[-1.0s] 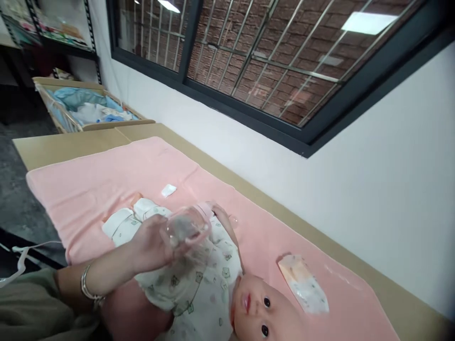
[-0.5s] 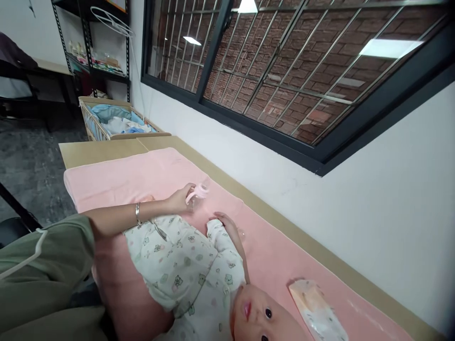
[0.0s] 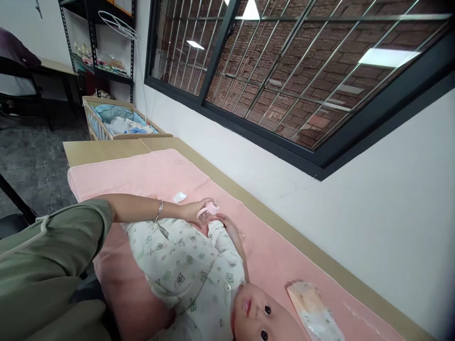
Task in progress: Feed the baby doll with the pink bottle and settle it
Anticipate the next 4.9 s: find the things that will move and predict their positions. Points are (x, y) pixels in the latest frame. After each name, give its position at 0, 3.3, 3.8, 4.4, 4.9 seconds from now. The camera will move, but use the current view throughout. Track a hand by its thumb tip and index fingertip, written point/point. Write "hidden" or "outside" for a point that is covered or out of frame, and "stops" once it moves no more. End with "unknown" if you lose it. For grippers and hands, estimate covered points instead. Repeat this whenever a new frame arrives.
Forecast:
baby doll in white onesie: (198, 275) hidden (196, 260) (193, 259) (192, 276)
left hand: (203, 229)/(214, 202) (189, 197)/(195, 196) (209, 297)/(228, 265) (201, 304)/(222, 280) (132, 208)/(137, 202)

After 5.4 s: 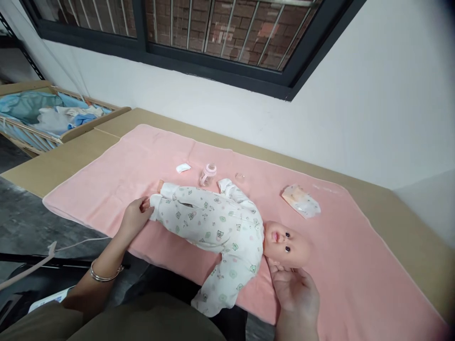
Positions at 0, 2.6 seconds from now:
left hand: (152, 207)/(150, 200) (155, 205)/(160, 203)
right hand: (294, 265)/(291, 255) (294, 251)/(298, 240)

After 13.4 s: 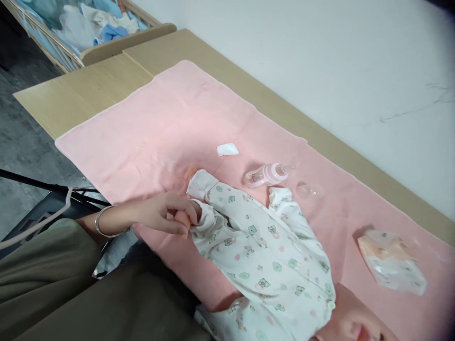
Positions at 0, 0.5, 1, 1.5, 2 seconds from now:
left hand: (188, 236)/(194, 228) (189, 198)/(190, 208) (188, 228)/(201, 213) (192, 213)/(198, 215) (191, 209)/(193, 214)

